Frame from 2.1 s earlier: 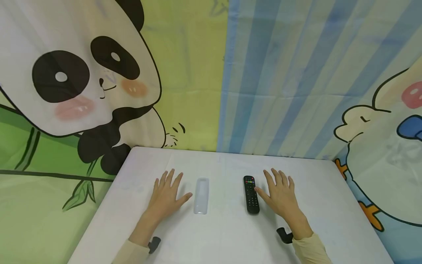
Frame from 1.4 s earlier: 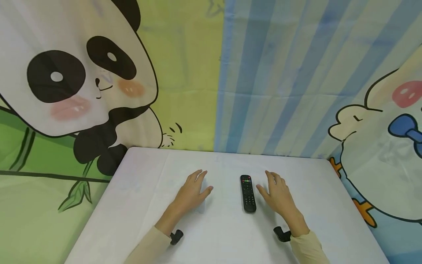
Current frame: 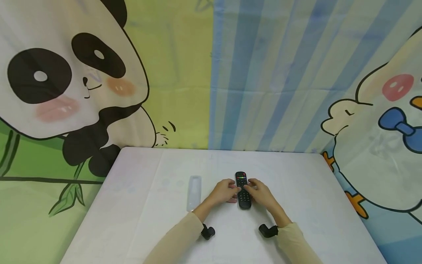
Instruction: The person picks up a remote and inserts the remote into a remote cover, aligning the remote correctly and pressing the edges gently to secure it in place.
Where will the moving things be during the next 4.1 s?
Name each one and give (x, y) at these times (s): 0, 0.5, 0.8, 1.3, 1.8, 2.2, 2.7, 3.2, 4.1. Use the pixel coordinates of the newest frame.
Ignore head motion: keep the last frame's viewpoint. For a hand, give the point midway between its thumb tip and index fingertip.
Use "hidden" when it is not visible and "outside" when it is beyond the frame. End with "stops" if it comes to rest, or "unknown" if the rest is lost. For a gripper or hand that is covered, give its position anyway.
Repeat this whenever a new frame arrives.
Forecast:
black remote control: (243, 190) (240, 190) (232, 188) (217, 190) (218, 186) (221, 180) (220, 177) (218, 182) (219, 183)
left hand: (237, 186) (235, 186) (227, 184) (212, 186) (213, 183) stops
right hand: (245, 183) (243, 184) (235, 183) (221, 184) (220, 182) (223, 178) (222, 177) (220, 187) (224, 178)

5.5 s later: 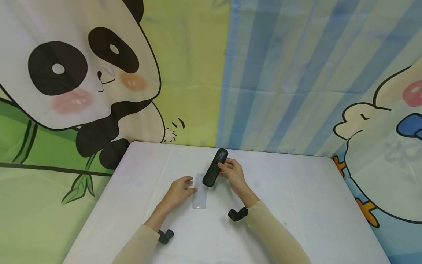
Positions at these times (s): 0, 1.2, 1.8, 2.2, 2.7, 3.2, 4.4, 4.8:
black remote control: (215, 168) (205, 172) (213, 170) (220, 169) (221, 169) (211, 164) (217, 168) (221, 172)
translucent remote cover: (200, 192) (197, 193) (203, 194) (212, 194) (215, 195) (217, 192) (216, 196) (215, 202)
left hand: (193, 185) (196, 187) (202, 180) (210, 182) (214, 181) (209, 176) (213, 180) (214, 185)
right hand: (218, 163) (207, 168) (215, 165) (222, 164) (225, 166) (223, 185) (226, 189) (226, 180)

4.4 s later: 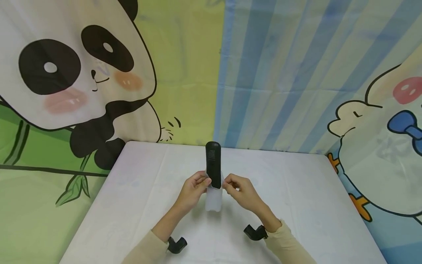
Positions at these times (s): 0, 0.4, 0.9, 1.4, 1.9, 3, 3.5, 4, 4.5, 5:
black remote control: (214, 166) (218, 170) (222, 174) (221, 176) (219, 180) (214, 175) (219, 178) (227, 192) (221, 187) (219, 183)
translucent remote cover: (214, 194) (214, 197) (216, 203) (217, 201) (217, 199) (214, 189) (217, 184) (223, 185) (222, 174) (220, 170)
left hand: (210, 178) (211, 183) (214, 187) (214, 184) (213, 182) (209, 175) (214, 180) (218, 192) (213, 185) (217, 185)
right hand: (223, 187) (223, 178) (228, 156) (225, 158) (223, 161) (225, 178) (223, 186) (221, 185) (225, 178) (223, 176)

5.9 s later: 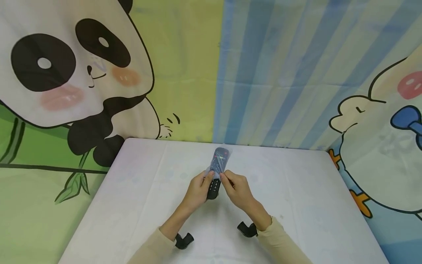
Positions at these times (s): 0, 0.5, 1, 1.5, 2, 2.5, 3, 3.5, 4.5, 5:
black remote control: (217, 173) (224, 177) (228, 180) (230, 178) (226, 175) (218, 171) (221, 172) (228, 173) (220, 182) (213, 175)
translucent remote cover: (219, 163) (227, 167) (229, 171) (230, 173) (227, 170) (219, 165) (223, 167) (228, 170) (220, 179) (213, 172)
left hand: (214, 177) (219, 181) (217, 183) (221, 190) (224, 184) (213, 178) (214, 180) (216, 197) (221, 189) (212, 178)
right hand: (222, 182) (224, 181) (226, 177) (228, 171) (225, 170) (224, 177) (218, 176) (226, 171) (219, 179) (218, 181)

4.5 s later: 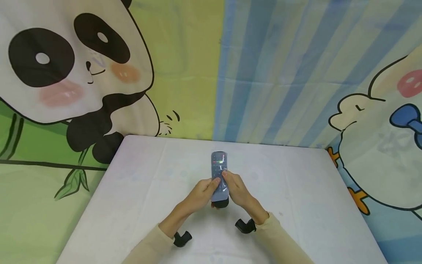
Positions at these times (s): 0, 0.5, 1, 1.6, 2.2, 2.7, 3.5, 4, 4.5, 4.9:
black remote control: (220, 180) (213, 172) (217, 177) (219, 181) (219, 180) (219, 180) (218, 179) (219, 184) (219, 188) (217, 190)
translucent remote cover: (220, 177) (213, 169) (218, 173) (219, 177) (219, 177) (219, 176) (217, 186) (216, 180) (215, 184) (213, 195)
left hand: (221, 186) (212, 175) (214, 179) (215, 179) (215, 180) (215, 180) (217, 180) (218, 189) (217, 193) (218, 189)
right hand: (219, 176) (218, 178) (217, 176) (220, 180) (224, 180) (230, 180) (226, 174) (224, 182) (223, 188) (224, 190)

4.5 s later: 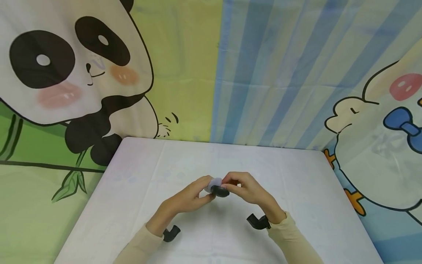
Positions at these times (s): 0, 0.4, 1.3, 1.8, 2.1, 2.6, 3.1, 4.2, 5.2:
black remote control: (218, 189) (216, 191) (215, 183) (220, 175) (223, 177) (226, 182) (231, 189) (219, 187) (214, 182)
translucent remote cover: (214, 185) (212, 196) (212, 186) (217, 178) (222, 182) (225, 186) (230, 194) (218, 189) (213, 182)
left hand: (216, 194) (217, 190) (215, 187) (222, 178) (227, 176) (222, 175) (222, 184) (220, 174) (216, 185)
right hand: (221, 188) (223, 190) (237, 176) (233, 175) (235, 173) (231, 174) (234, 178) (222, 182) (228, 176)

